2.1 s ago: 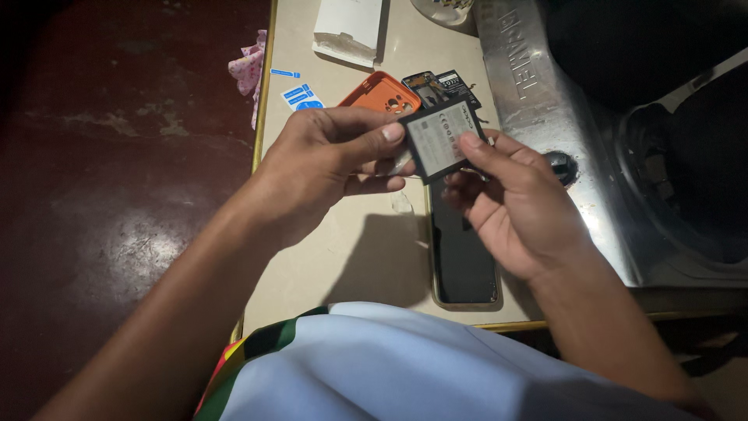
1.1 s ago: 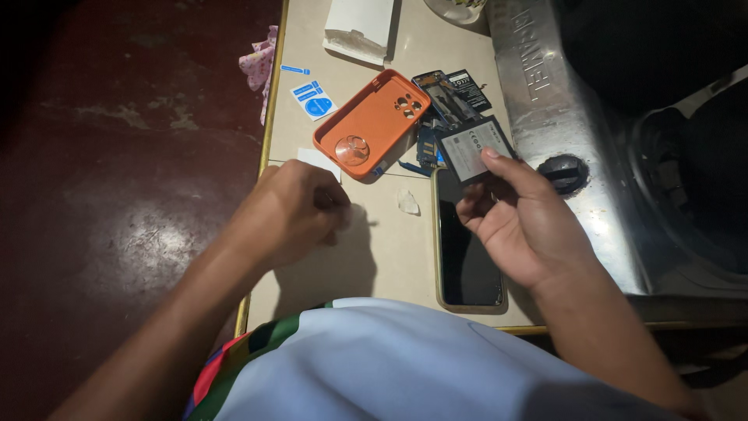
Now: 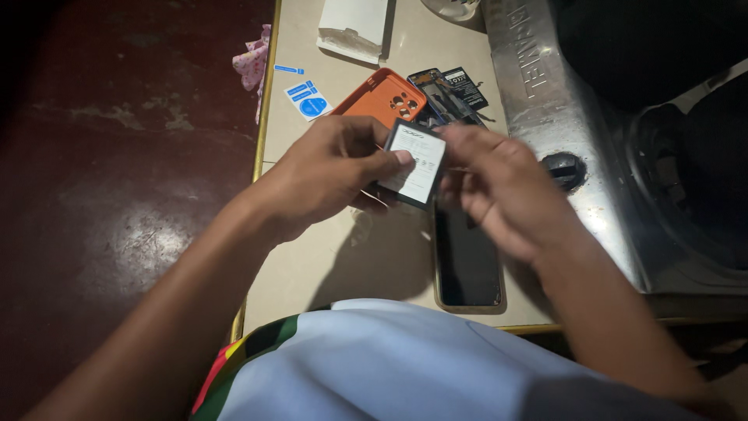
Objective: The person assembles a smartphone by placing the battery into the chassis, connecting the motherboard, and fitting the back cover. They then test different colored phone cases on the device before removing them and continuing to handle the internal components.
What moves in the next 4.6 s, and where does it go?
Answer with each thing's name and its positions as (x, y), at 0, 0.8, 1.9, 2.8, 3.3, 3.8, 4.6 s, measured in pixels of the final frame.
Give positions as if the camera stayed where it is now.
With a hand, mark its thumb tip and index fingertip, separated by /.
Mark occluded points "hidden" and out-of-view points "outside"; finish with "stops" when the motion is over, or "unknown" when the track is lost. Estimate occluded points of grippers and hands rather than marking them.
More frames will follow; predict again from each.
white-labelled OPPO battery: (411, 163) (378, 139) hidden (360, 142) stops
black Starmobile battery: (464, 89) (464, 89) (464, 89) (464, 89) (460, 92) (461, 95) (500, 95)
open blue phone chassis: (444, 99) (471, 100) (404, 173) (389, 204) (372, 174) (378, 157) (394, 157)
left hand: (409, 155)/(404, 169) (370, 132)/(368, 144) (337, 91)/(320, 92) (393, 199)/(396, 173) (375, 156)/(389, 136) (341, 89)/(406, 128) (343, 88)/(393, 111)
right hand: (451, 144)/(441, 143) (451, 132)/(500, 106) (430, 194)/(415, 164) (427, 144)/(414, 127) (454, 108)/(478, 85) (454, 116)/(480, 121) (490, 111)/(486, 125)

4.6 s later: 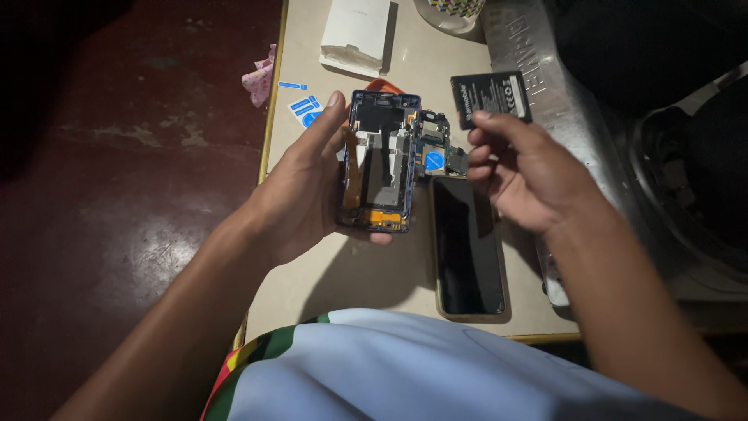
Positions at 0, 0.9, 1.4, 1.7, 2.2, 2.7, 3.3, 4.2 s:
white-labelled OPPO battery: (346, 149) (346, 149) (346, 149) (346, 149) (346, 149) (393, 121) (410, 131) (429, 133)
black Starmobile battery: (491, 99) (452, 144) (458, 152) (452, 156) stops
open blue phone chassis: (380, 161) (364, 151) (317, 147) (273, 136) (311, 150) (311, 143) (344, 127) (347, 126)
left hand: (334, 98)/(387, 119) (339, 165)/(360, 120) (282, 158)/(320, 121) (238, 150)/(275, 118) (277, 164)/(316, 124) (274, 158)/(312, 118) (311, 88)/(364, 99) (242, 61)/(345, 88)
right hand: (483, 115)/(481, 129) (451, 158)/(443, 159) (463, 152)/(462, 157) (462, 161)/(475, 147) (374, 155)/(375, 125) (403, 121)/(415, 104) (443, 136)/(428, 129) (458, 133)/(445, 126)

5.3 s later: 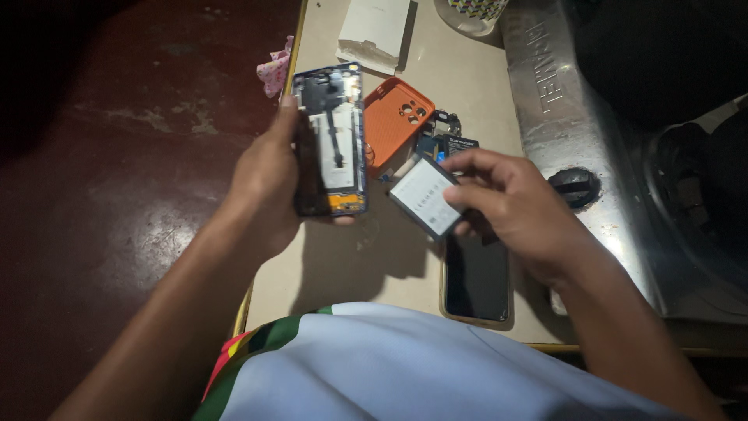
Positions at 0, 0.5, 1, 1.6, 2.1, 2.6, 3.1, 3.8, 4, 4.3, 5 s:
white-labelled OPPO battery: (428, 196) (429, 208) (408, 230) stops
black Starmobile battery: (462, 149) (462, 149) (465, 149) (447, 135) stops
open blue phone chassis: (330, 140) (314, 134) (318, 136) (323, 139) (355, 137) (405, 128) (410, 128) (406, 131) (406, 131) (402, 131) (399, 126)
blue-green motherboard: hidden hidden hidden (468, 162) (507, 102) (418, 83) (430, 98) (434, 112) (431, 107) (433, 109) (441, 91)
left hand: (286, 103)/(338, 131) (258, 82)/(332, 114) (264, 82)/(335, 116) (268, 84)/(336, 111) (308, 77)/(376, 106) (370, 72)/(424, 102) (389, 92)/(424, 94) (371, 91)/(418, 114) (373, 95)/(422, 112) (382, 104)/(414, 101) (376, 97)/(410, 102)
right hand: (452, 196)/(442, 180) (438, 211)/(446, 192) (447, 174)/(488, 142) (468, 172)/(486, 138) (504, 88)/(501, 73) (425, 100)/(420, 76) (449, 105)/(479, 28) (461, 112)/(448, 80) (453, 114)/(450, 81) (453, 116)/(453, 83) (479, 105)/(463, 87)

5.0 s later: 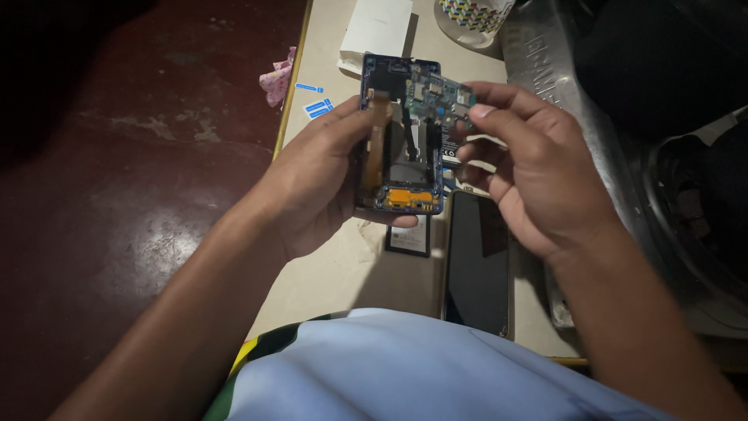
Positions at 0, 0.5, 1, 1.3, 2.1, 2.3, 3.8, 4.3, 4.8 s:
open blue phone chassis: (400, 134) (404, 134) (406, 134) (415, 131) (414, 123) (417, 124) (432, 136) (431, 138) (429, 143)
blue-green motherboard: (441, 101) (470, 76) (463, 70) (473, 71) (453, 89) (444, 92) (439, 80) (439, 76) (434, 83)
left hand: (377, 106)/(410, 111) (386, 104)/(415, 110) (386, 102)/(421, 105) (396, 102)/(428, 99) (391, 93)/(425, 89) (388, 85)/(433, 96) (393, 91)/(434, 102) (409, 105)/(444, 103) (412, 91)/(447, 99)
right hand: (478, 115)/(462, 97) (495, 115)/(473, 81) (456, 97)/(487, 44) (444, 103)/(511, 50) (478, 104)/(499, 74) (457, 122)/(468, 69) (450, 119)/(475, 70) (447, 111)/(473, 60) (443, 115)/(469, 65)

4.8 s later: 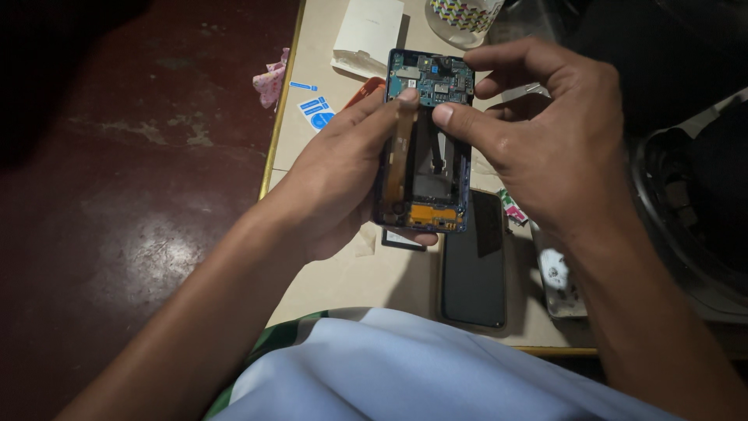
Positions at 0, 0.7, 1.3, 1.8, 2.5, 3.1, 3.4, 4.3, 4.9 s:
open blue phone chassis: (425, 141) (430, 146) (430, 145) (425, 142) (415, 138) (406, 138) (397, 139) stops
blue-green motherboard: (430, 81) (436, 83) (437, 81) (429, 78) (406, 80) (398, 83) (388, 87) (373, 88) (379, 88)
left hand: (408, 89)/(443, 97) (414, 95)/(441, 107) (415, 93)/(438, 111) (407, 88)/(437, 106) (395, 107)/(424, 94) (394, 107)/(408, 102) (390, 109)/(396, 107) (372, 109)/(387, 103) (374, 90)/(397, 94)
right hand: (439, 113)/(464, 63) (474, 80)/(461, 94) (475, 83)/(459, 91) (490, 72)/(457, 79) (435, 114)/(465, 88) (409, 138)/(413, 122) (417, 154)/(417, 131) (410, 133)/(397, 122) (407, 124)/(418, 104)

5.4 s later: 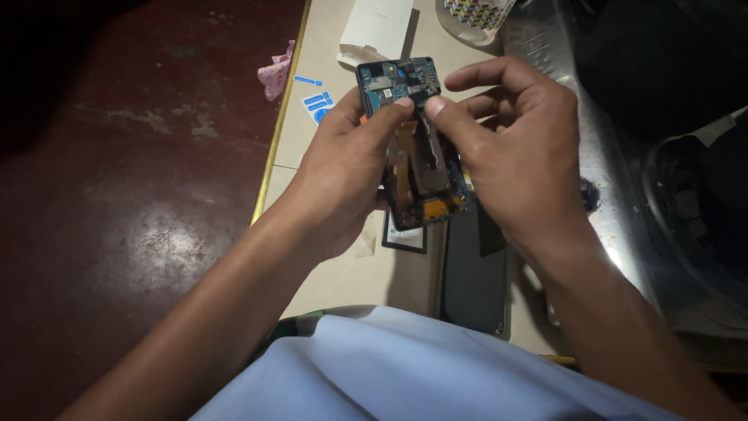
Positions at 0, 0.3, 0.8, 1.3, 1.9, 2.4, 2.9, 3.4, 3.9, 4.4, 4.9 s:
open blue phone chassis: (410, 143) (413, 144) (409, 139) (412, 134) (413, 140) (410, 151) (410, 150) (411, 155) (404, 155) (429, 154) (430, 153)
blue-green motherboard: (400, 84) (400, 86) (397, 85) (397, 79) (398, 81) (397, 90) (398, 86) (394, 88) (386, 91) (419, 84) (426, 81)
left hand: (405, 98)/(416, 99) (403, 102)/(417, 101) (402, 109)/(405, 98) (404, 101)/(408, 95) (414, 97)/(413, 98) (424, 95)/(421, 104) (420, 94)/(417, 103) (416, 98)/(409, 117) (401, 102)/(397, 113) (434, 94)/(441, 110) (444, 95)/(437, 111)
right hand: (435, 105)/(444, 87) (439, 107)/(443, 88) (428, 129)/(438, 97) (437, 121)/(456, 96) (443, 102)/(441, 87) (440, 103)/(441, 105) (443, 99)/(444, 108) (438, 107)/(439, 106) (435, 137)/(423, 113) (477, 95)/(458, 110) (467, 101)/(458, 118)

